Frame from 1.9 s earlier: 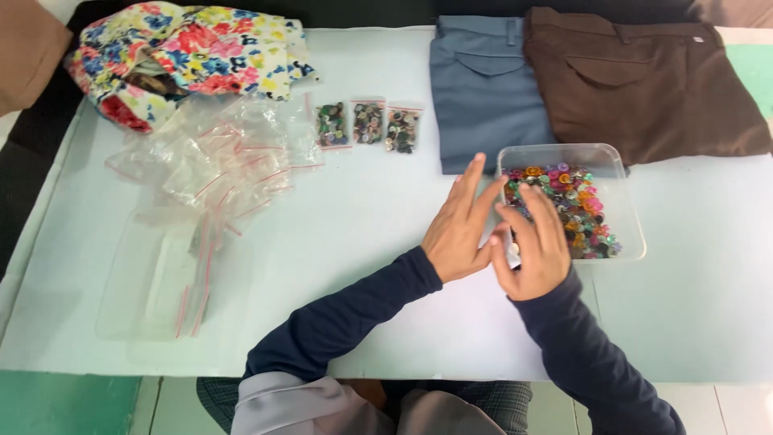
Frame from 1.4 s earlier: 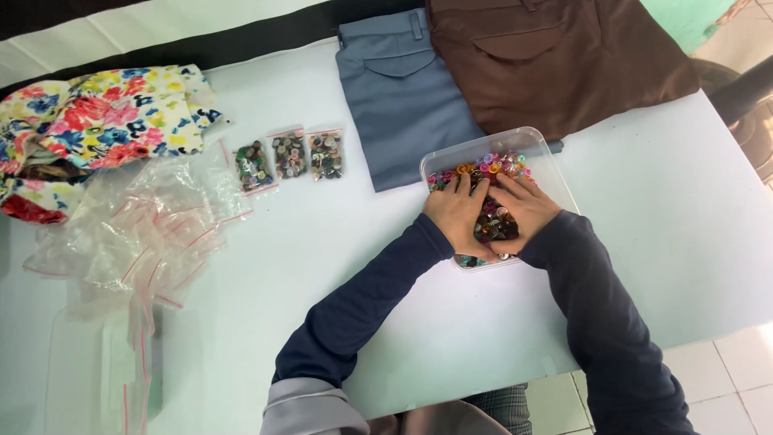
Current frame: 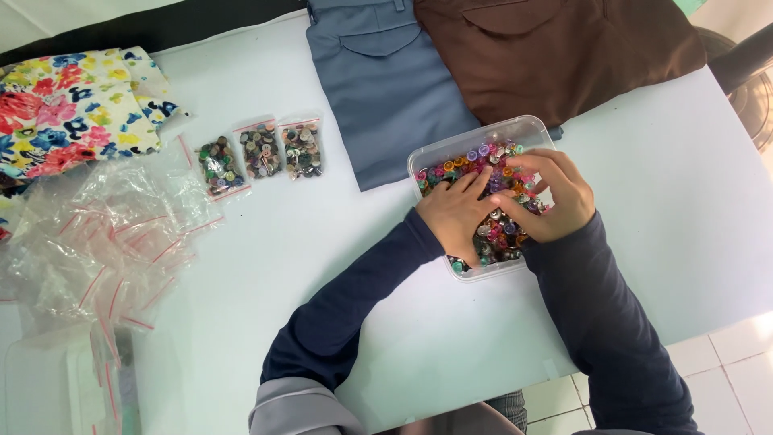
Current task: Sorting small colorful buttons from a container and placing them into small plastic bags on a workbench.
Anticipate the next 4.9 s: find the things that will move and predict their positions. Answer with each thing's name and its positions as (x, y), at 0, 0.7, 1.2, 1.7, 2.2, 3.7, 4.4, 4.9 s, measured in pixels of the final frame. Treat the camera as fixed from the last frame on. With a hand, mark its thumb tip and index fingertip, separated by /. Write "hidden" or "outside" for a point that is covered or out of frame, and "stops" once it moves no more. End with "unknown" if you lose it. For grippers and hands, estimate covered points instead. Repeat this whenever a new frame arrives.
left hand: (482, 269)/(504, 192) (475, 177)/(498, 153) (459, 260)/(505, 175) (487, 196)/(500, 172) (480, 258)/(500, 182) (487, 220)/(488, 197) (481, 238)/(482, 203) (482, 199)/(485, 188)
right hand: (492, 194)/(508, 162) (487, 208)/(493, 211) (487, 258)/(477, 193) (496, 202)/(495, 184) (484, 249)/(493, 184) (495, 212)/(495, 204) (485, 232)/(491, 199) (498, 204)/(495, 199)

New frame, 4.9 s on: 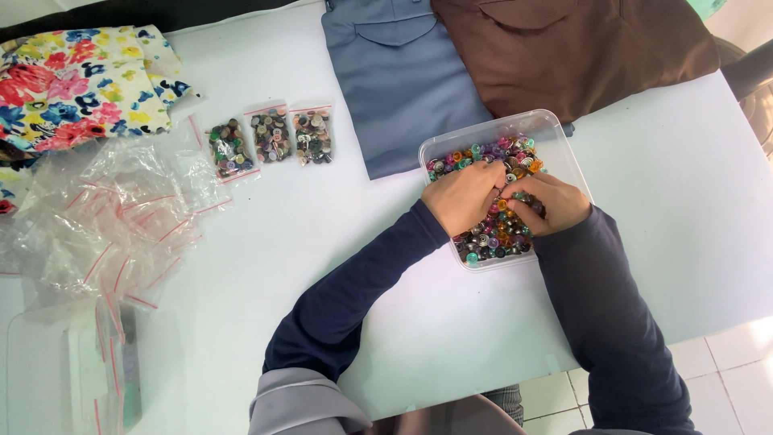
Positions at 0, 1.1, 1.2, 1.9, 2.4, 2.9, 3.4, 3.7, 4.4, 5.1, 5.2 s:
orange translucent button: hidden hidden hidden (484, 179) (429, 200) (384, 217) (348, 231) stops
orange translucent button: hidden hidden hidden (525, 199) (442, 212) (378, 222) (385, 220) (378, 223) hidden hidden hidden
left hand: (492, 193)/(496, 183) (494, 192)/(499, 184) (495, 196)/(495, 187) (489, 188)/(494, 180) (345, 248)/(347, 238) (338, 236)/(337, 228) (341, 241)/(343, 227) (341, 243)/(340, 225) (441, 214)/(445, 179) (458, 178)/(472, 151) (473, 175)/(479, 159)
right hand: (508, 200)/(504, 194) (502, 221)/(512, 203) (500, 218)/(509, 208) (518, 206)/(526, 195) (379, 286)/(375, 281) (372, 228)/(370, 218) (378, 226)/(376, 214) (373, 230)/(373, 210) (459, 236)/(474, 161) (491, 198)/(484, 163) (492, 184)/(486, 161)

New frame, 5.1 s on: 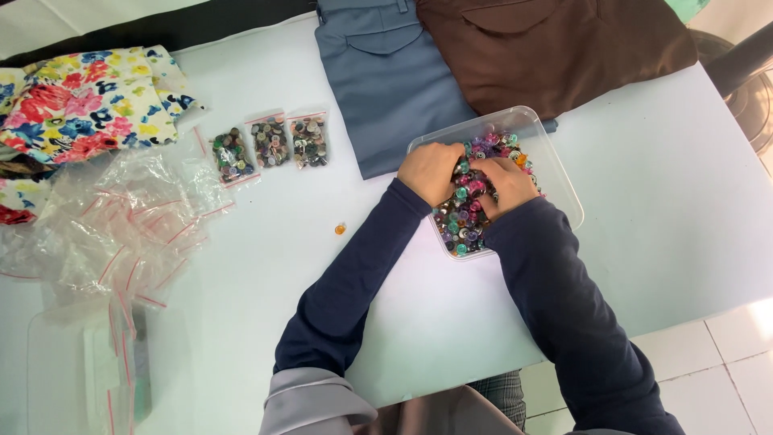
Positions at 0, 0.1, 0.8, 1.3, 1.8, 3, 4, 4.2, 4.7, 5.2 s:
left hand: (447, 177)/(459, 151) (459, 173)/(465, 158) (451, 213)/(461, 153) (447, 200)/(452, 169) (456, 244)/(469, 162) (466, 176)/(468, 147) (463, 162)/(464, 148) (468, 165)/(462, 159) (467, 173)/(456, 167) (466, 177)/(461, 167)
right hand: (480, 196)/(471, 162) (479, 182)/(471, 160) (451, 213)/(456, 187) (452, 229)/(454, 188) (456, 230)/(457, 197) (480, 178)/(468, 158) (475, 181)/(479, 152) (462, 221)/(463, 206) (463, 221)/(464, 209) (467, 208)/(466, 203)

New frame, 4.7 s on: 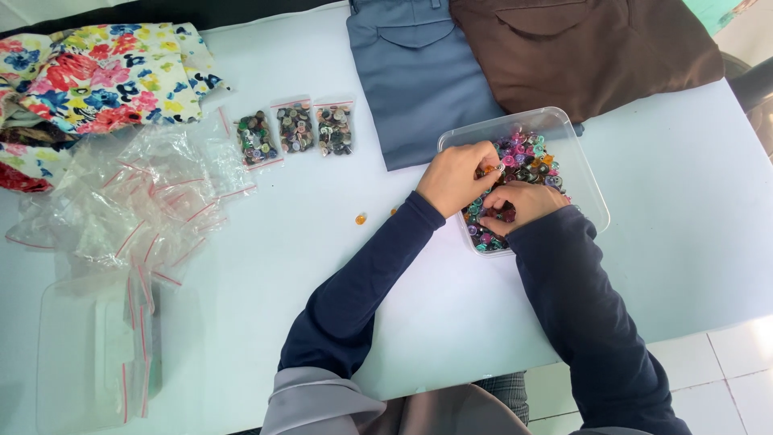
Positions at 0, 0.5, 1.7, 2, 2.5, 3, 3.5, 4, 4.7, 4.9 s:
orange translucent button: (394, 210) (394, 210) (394, 210) (394, 210) (366, 217) (341, 223) (365, 218) (371, 215) (398, 213) (398, 213)
orange translucent button: (488, 170) (490, 170) hidden hidden hidden hidden hidden hidden (311, 235) (311, 235)
left hand: (497, 172)/(487, 165) (499, 175)/(494, 164) (385, 221)/(386, 214) (319, 231)/(323, 220) (318, 235)/(316, 225) (315, 239)/(315, 224) (316, 240)/(315, 224) (315, 237)/(314, 223) (386, 235)/(381, 215) (484, 216)/(493, 176)
right hand: (487, 219)/(489, 208) (491, 207)/(491, 202) (492, 188)/(508, 189) (448, 210)/(455, 205) (322, 234)/(330, 227) (330, 230)/(335, 221) (345, 227)/(345, 212) (362, 219)/(356, 210) (459, 223)/(471, 194) (490, 214)/(507, 145)

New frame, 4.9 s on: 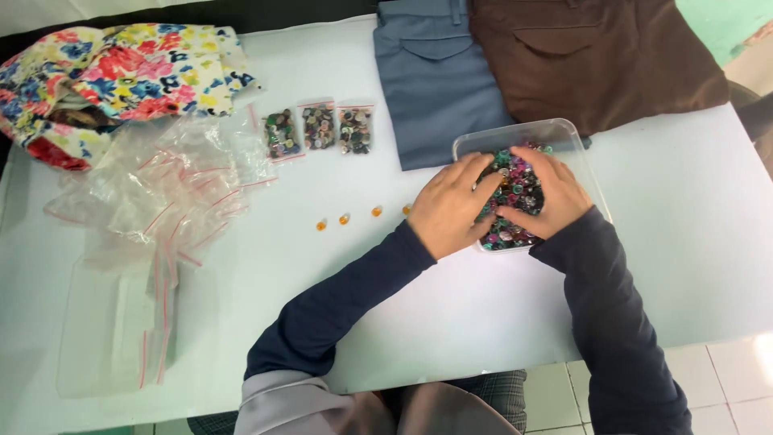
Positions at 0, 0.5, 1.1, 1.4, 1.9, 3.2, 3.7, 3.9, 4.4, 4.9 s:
left hand: (489, 214)/(500, 176) (485, 220)/(497, 180) (505, 184)/(512, 179) (508, 183)/(523, 165) (515, 183)/(524, 157) (530, 184)/(522, 162) (496, 216)/(487, 211) (444, 234)/(433, 235) (397, 238)/(381, 236) (383, 231)/(376, 218)
right hand: (495, 213)/(514, 149) (498, 225)/(493, 189) (520, 187)/(515, 168) (513, 187)/(516, 167) (510, 185)/(518, 159) (521, 180)/(518, 172) (498, 221)/(502, 222) (435, 273)/(441, 274) (401, 238)/(410, 230) (417, 227)/(416, 219)

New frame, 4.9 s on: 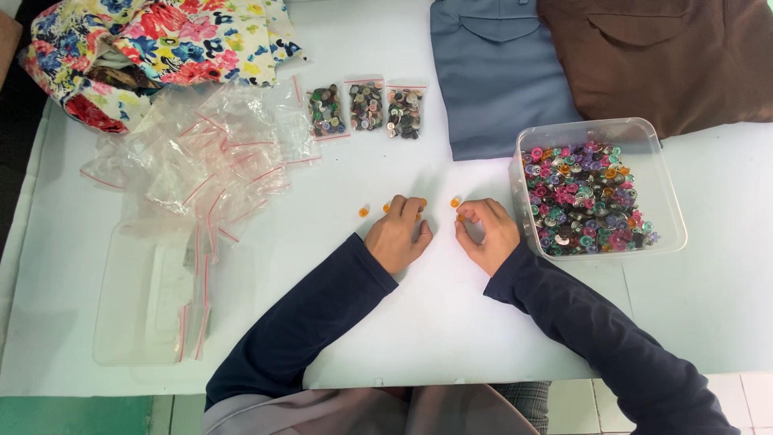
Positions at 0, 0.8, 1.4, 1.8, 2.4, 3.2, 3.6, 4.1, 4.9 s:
orange translucent button: hidden hidden hidden hidden hidden hidden (627, 165) (603, 171) (582, 155)
left hand: (425, 224)/(420, 209) (422, 222)/(420, 207) (566, 223)/(571, 180) (570, 229)/(577, 153) (574, 181)/(594, 151) (588, 168)/(607, 142) (588, 167)/(611, 138) (600, 178)/(603, 158) (589, 158)/(584, 153)
right hand: (459, 222)/(461, 214) (455, 220)/(464, 211) (591, 186)/(602, 166) (575, 206)/(593, 154) (589, 187)/(590, 162) (625, 172)/(615, 149) (629, 175)/(621, 146) (598, 186)/(591, 160) (605, 177)/(597, 171)

